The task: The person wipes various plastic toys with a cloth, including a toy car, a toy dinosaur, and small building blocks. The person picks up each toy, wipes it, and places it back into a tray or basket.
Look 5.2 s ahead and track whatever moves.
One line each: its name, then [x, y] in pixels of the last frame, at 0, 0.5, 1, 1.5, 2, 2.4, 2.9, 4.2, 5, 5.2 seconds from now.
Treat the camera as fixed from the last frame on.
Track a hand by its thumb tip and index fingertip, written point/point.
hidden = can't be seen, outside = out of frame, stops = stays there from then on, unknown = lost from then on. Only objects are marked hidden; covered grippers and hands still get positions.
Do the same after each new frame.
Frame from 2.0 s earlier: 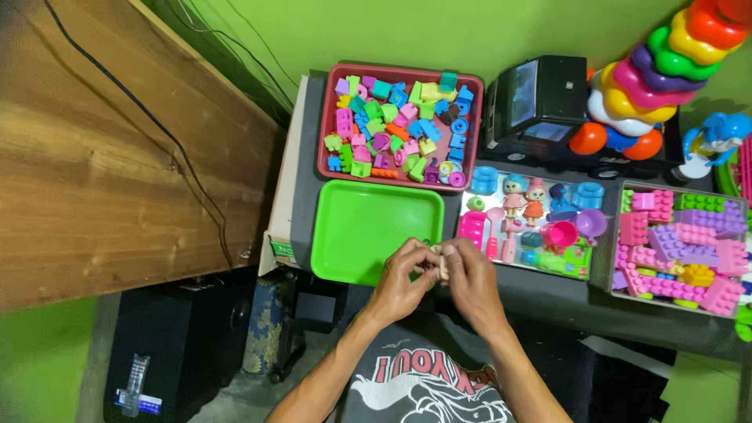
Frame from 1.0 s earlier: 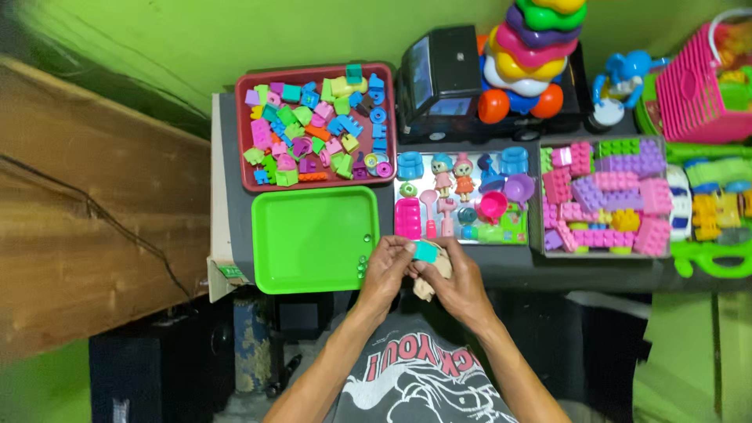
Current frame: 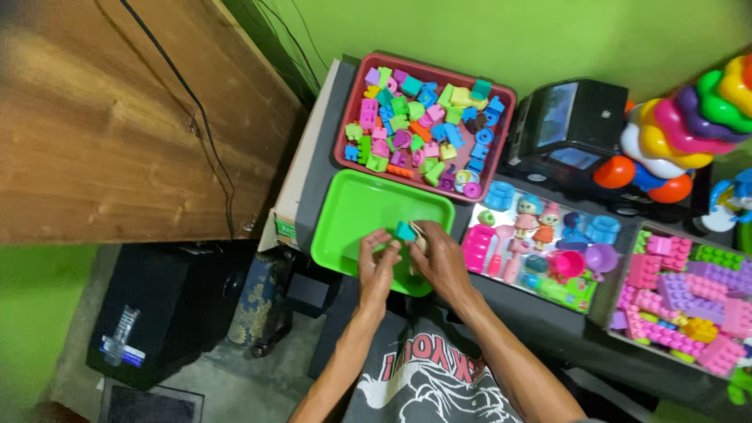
beige cloth: [418, 239] [371, 185] [424, 230] [444, 252] [450, 245] [441, 249] [533, 310] [519, 273] [446, 267] [453, 274]
small teal building block: [405, 231] [363, 185] [364, 189] stops
small teal building block: [411, 86] [411, 86] [411, 86] [411, 86] [413, 99] [438, 253] [535, 311] [504, 288] [434, 295] [443, 302]
left hand: [396, 244]/[385, 231] [322, 208]/[315, 194] [373, 156]/[373, 134] [411, 97]/[418, 75] [412, 109]/[409, 90] [428, 262]/[447, 242] [542, 327]/[563, 298] [505, 307]/[499, 284] [433, 305]/[440, 282] [437, 312]/[443, 290]
right hand: [409, 244]/[414, 225] [365, 197]/[372, 178] [419, 221]/[436, 213] [441, 240]/[456, 236] [449, 235]/[459, 235] [457, 229]/[450, 225] [561, 286]/[533, 286] [525, 260]/[512, 278] [463, 244]/[442, 251] [466, 253]/[449, 255]

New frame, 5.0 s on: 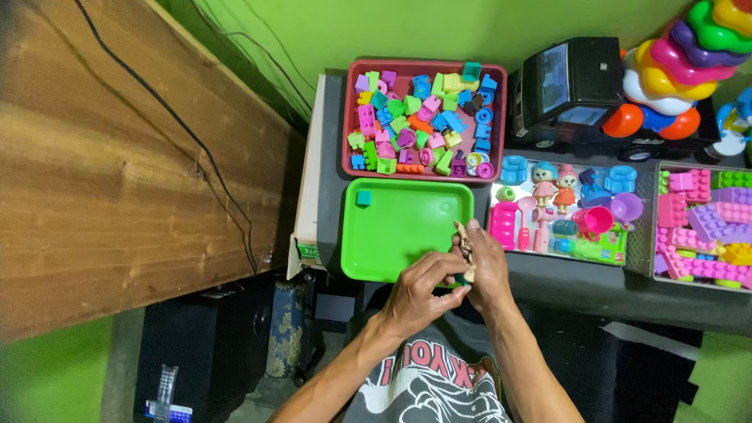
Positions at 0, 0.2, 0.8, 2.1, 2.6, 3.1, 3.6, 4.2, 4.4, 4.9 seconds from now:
beige cloth: [464, 249] [472, 254] [494, 278] hidden hidden hidden hidden hidden hidden [591, 176]
small teal building block: [364, 197] [364, 197] [364, 197] [385, 202] [420, 206] [442, 207] [458, 199] stops
small teal building block: [461, 280] [471, 284] [385, 210] [370, 200] [404, 204] [427, 205] [443, 196] stops
left hand: [462, 289]/[463, 266] [468, 295]/[468, 272] [392, 218]/[390, 198] [365, 212]/[366, 191] [400, 215]/[401, 197] [421, 214]/[423, 196] [430, 214]/[432, 192] [408, 166]/[402, 160] [431, 119]/[422, 111] [496, 68]/[483, 38]
right hand: [475, 224]/[457, 235] [480, 231]/[464, 237] [506, 255]/[495, 265] [384, 212]/[394, 193] [417, 215]/[429, 196] [439, 219]/[453, 198] [459, 218]/[468, 209] [487, 141]/[494, 131] [491, 128]/[492, 112] [588, 181]/[592, 166]

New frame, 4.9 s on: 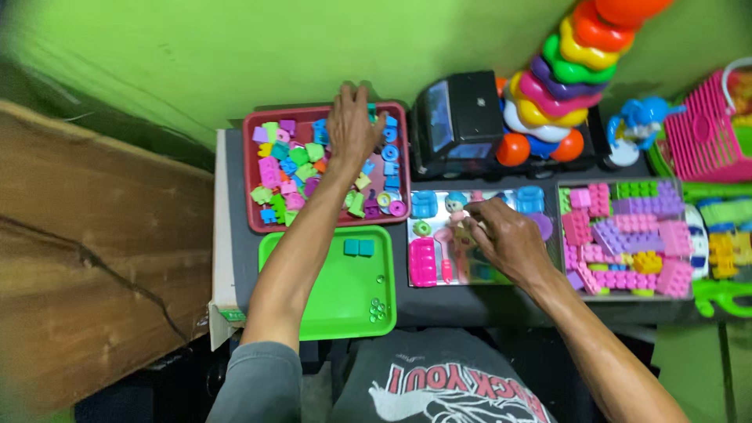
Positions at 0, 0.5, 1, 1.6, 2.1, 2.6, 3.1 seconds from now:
beige cloth: [470, 220] [423, 209] [405, 229] [464, 242] [444, 244] [441, 249] [436, 272]
teal hollow building block: [371, 112] [396, 170] [396, 227] [458, 248] [434, 255] stops
left hand: [383, 115]/[363, 90] [398, 186]/[385, 153] [390, 250]/[389, 216] [456, 276]/[458, 271] [458, 290]/[455, 281] [442, 290]/[435, 281] [420, 291]/[416, 277]
right hand: [469, 225]/[470, 210] [426, 190]/[430, 182] [405, 188]/[395, 202] [461, 213]/[451, 224] [435, 236]/[432, 250] [431, 235]/[428, 251] [458, 234]/[445, 239]

